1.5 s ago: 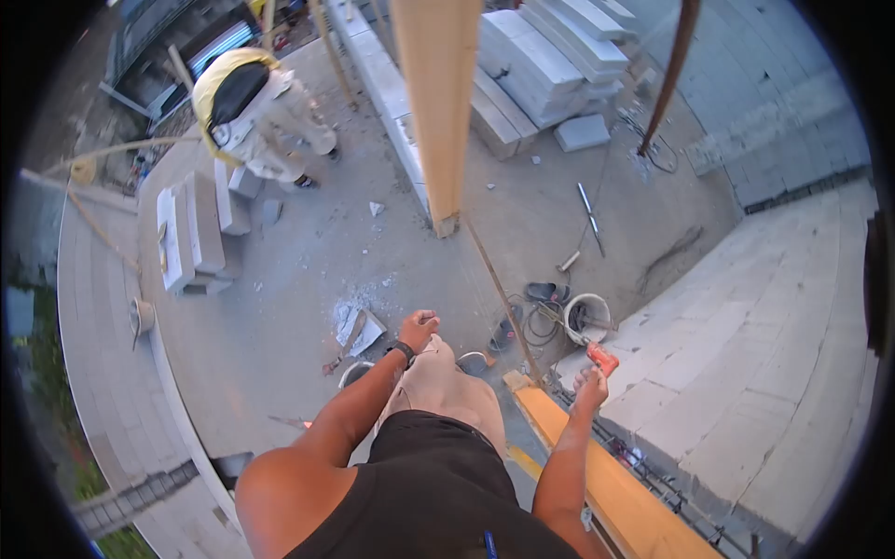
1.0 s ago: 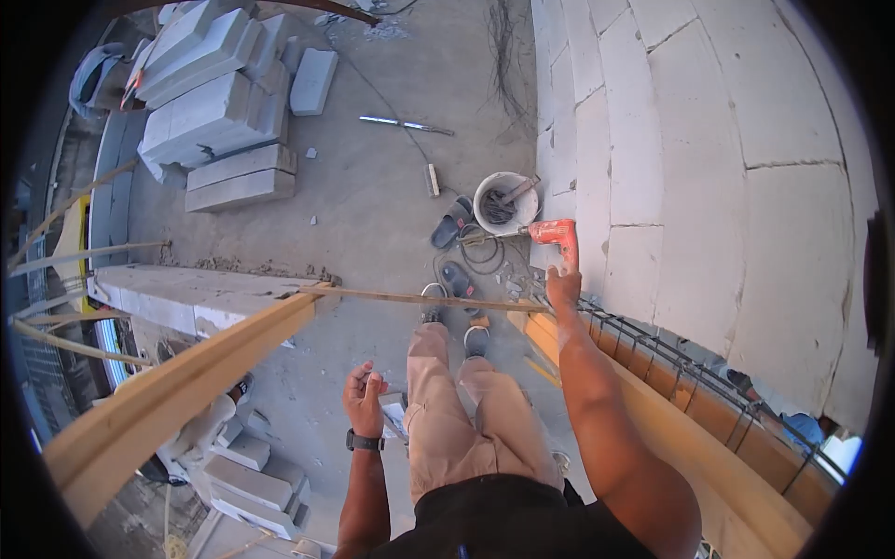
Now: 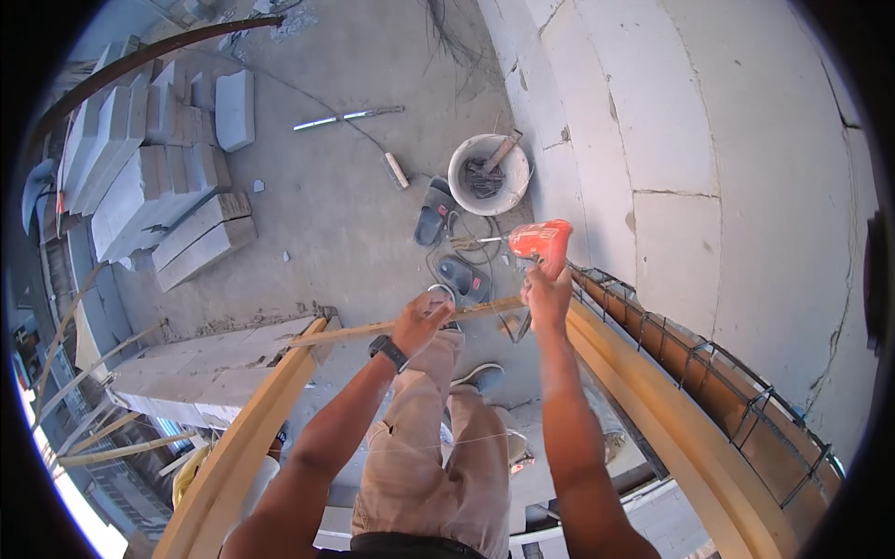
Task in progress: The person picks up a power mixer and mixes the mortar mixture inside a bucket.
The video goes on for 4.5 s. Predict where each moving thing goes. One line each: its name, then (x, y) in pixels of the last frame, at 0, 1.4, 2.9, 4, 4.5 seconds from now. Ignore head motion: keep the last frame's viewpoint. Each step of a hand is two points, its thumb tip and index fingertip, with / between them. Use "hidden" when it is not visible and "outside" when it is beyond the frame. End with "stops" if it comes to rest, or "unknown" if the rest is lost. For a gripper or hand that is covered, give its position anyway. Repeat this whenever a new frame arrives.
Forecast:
red power drill mixer with paddle: (536, 240) (448, 430) outside (590, 470) (594, 463)
left hand: (448, 303)/(443, 297) (459, 402)/(445, 383) outside/(524, 546) (602, 466)/(592, 466) (602, 453)/(595, 456)
right hand: (533, 265)/(540, 266) (453, 431)/(453, 407) outside (580, 474)/(576, 473) (593, 470)/(586, 470)

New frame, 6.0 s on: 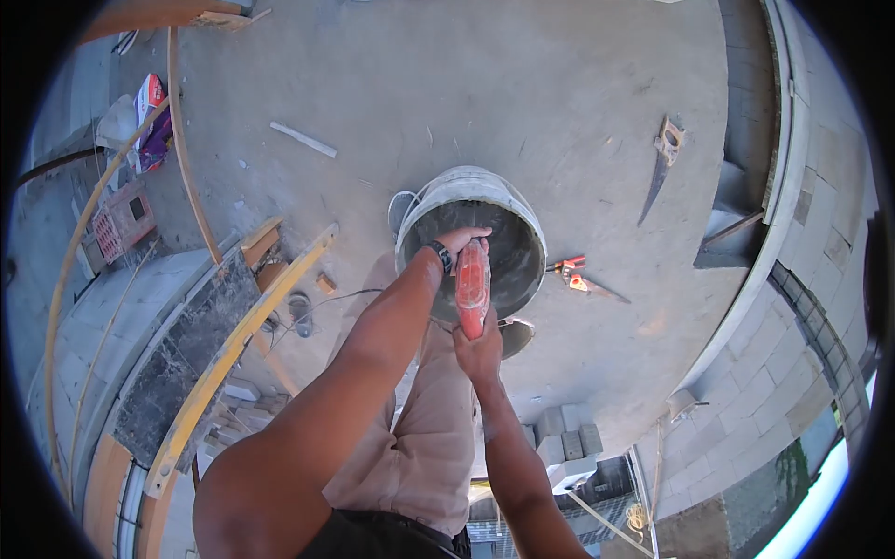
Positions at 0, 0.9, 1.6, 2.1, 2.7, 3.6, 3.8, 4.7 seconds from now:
red power drill mixer with paddle: (473, 273) (470, 275) (505, 287) (511, 308) (473, 322) (430, 315) (425, 304) (477, 283)
left hand: (489, 229)/(482, 242) (484, 234)/(489, 260) (520, 266)/(518, 271) (529, 286)/(523, 292) (484, 302)/(484, 305) (437, 298)/(444, 301) (433, 287)/(440, 291) (493, 262)/(491, 265)
right hand: (461, 326)/(480, 296) (462, 323)/(480, 294) (496, 328)/(514, 301) (502, 344)/(516, 325) (465, 362)/(486, 332) (428, 356)/(447, 330) (428, 346)/(445, 315) (469, 324)/(488, 296)

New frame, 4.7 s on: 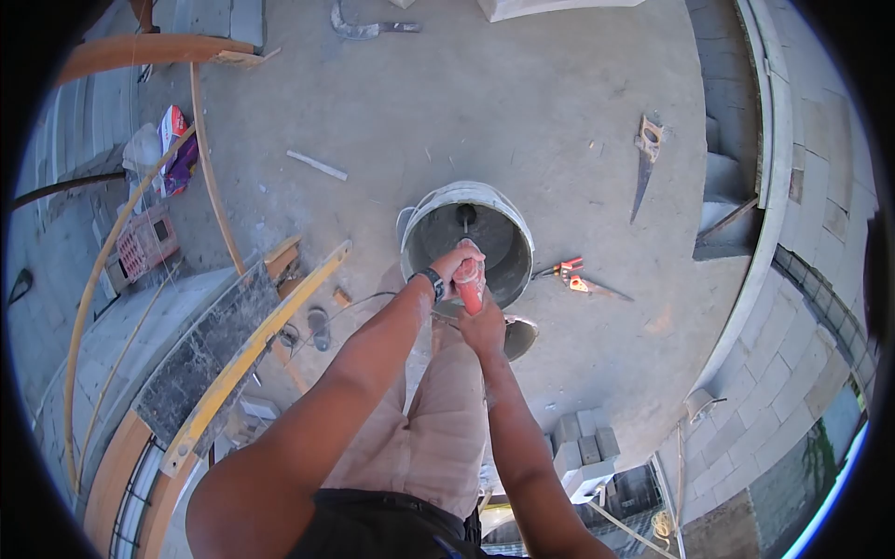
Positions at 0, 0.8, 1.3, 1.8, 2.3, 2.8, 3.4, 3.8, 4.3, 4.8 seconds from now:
red power drill mixer with paddle: (468, 274) (441, 279) (457, 268) (487, 270) (491, 289) (451, 296) (458, 271) (477, 272) (490, 283) (472, 300)
left hand: (481, 255)/(481, 258) (445, 259)/(451, 263) (463, 246)/(470, 251) (498, 249)/(498, 253) (500, 266)/(497, 273) (457, 277)/(461, 280) (465, 253)/(469, 256) (484, 251)/(488, 258) (499, 265)/(500, 268) (479, 279)/(480, 285)
right hand: (463, 310)/(480, 286) (445, 315)/(459, 282) (460, 305)/(478, 275) (487, 303)/(498, 283) (490, 320)/(502, 298) (455, 326)/(466, 299) (462, 306)/(478, 278) (478, 307)/(490, 284) (486, 315)/(498, 295) (473, 332)/(483, 308)

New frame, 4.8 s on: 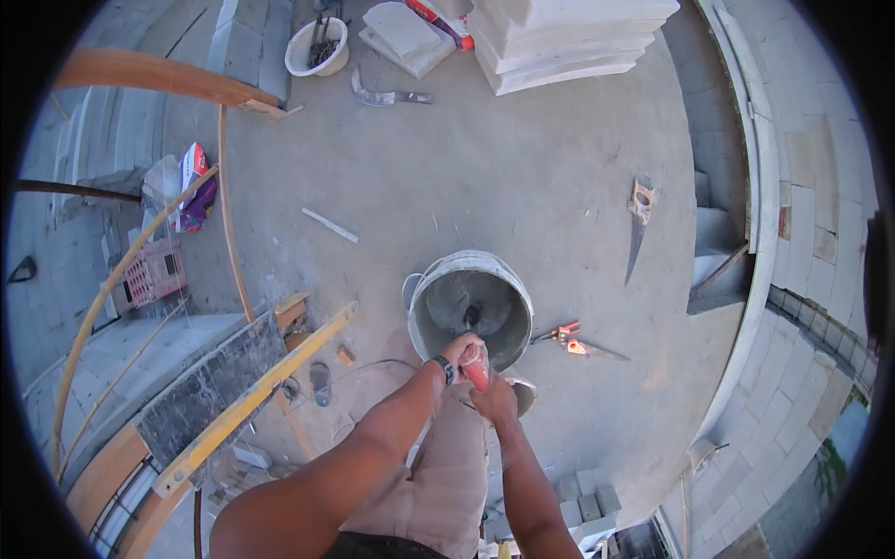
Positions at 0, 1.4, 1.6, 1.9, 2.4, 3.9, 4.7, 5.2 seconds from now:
red power drill mixer with paddle: (474, 361) (464, 332) (470, 335) (486, 341) (474, 362) (455, 369) (476, 359) (454, 355)
left hand: (481, 341)/(482, 347) (475, 320)/(477, 323) (483, 325)/(483, 326) (497, 329)/(495, 329) (483, 347)/(483, 350) (462, 358)/(464, 356) (484, 345)/(483, 345) (457, 348)/(460, 346)
right hand: (474, 390)/(484, 368) (464, 368)/(478, 341) (470, 368)/(485, 343) (482, 370)/(495, 350) (476, 392)/(486, 369) (461, 397)/(471, 369) (476, 388)/(487, 364) (454, 386)/(470, 362)

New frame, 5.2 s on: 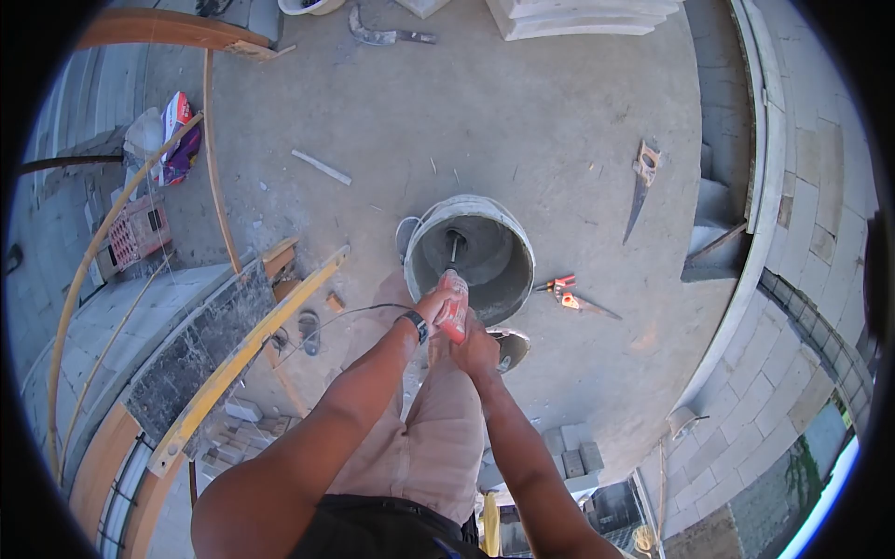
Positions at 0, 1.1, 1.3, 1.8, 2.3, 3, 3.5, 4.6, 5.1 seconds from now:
red power drill mixer with paddle: (452, 305) (459, 301) (476, 301) (471, 290) (464, 296) (475, 285) (459, 306) (459, 294) (469, 297)
left hand: (454, 297)/(457, 295) (466, 288)/(467, 286) (486, 288)/(488, 290) (481, 275)/(480, 277) (471, 283)/(474, 281) (480, 266)/(480, 271) (468, 298)/(468, 295) (468, 284)/(469, 277) (480, 275)/(479, 283)
right hand: (452, 337)/(468, 312) (457, 337)/(477, 309) (470, 334)/(491, 309) (481, 321)/(484, 296) (464, 334)/(484, 303) (487, 312)/(488, 289) (454, 343)/(476, 319) (463, 332)/(477, 310) (470, 317)/(481, 303)

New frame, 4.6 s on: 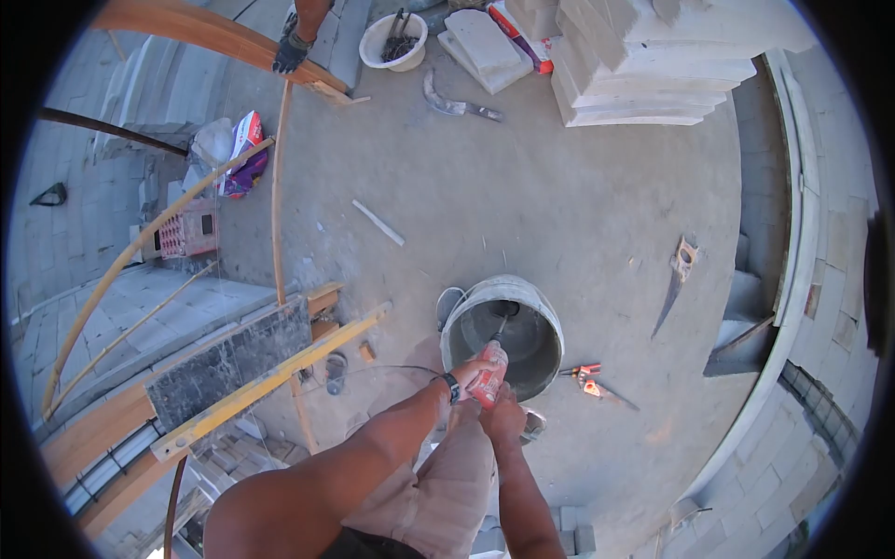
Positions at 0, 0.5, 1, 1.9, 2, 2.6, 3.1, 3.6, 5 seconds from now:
left hand: (498, 365)/(500, 358) (511, 359)/(509, 365) (495, 366)/(495, 362) (510, 349)/(507, 354) (502, 354)/(501, 358) (495, 370)/(498, 372) (519, 364)/(512, 369) (494, 368)/(496, 356) (498, 373)/(498, 374)
right hand: (485, 408)/(502, 390) (495, 396)/(507, 384) (494, 404)/(505, 382) (499, 389)/(511, 377) (500, 393)/(511, 376) (481, 412)/(504, 392) (487, 395)/(501, 388) (489, 407)/(505, 384) (479, 414)/(505, 396)

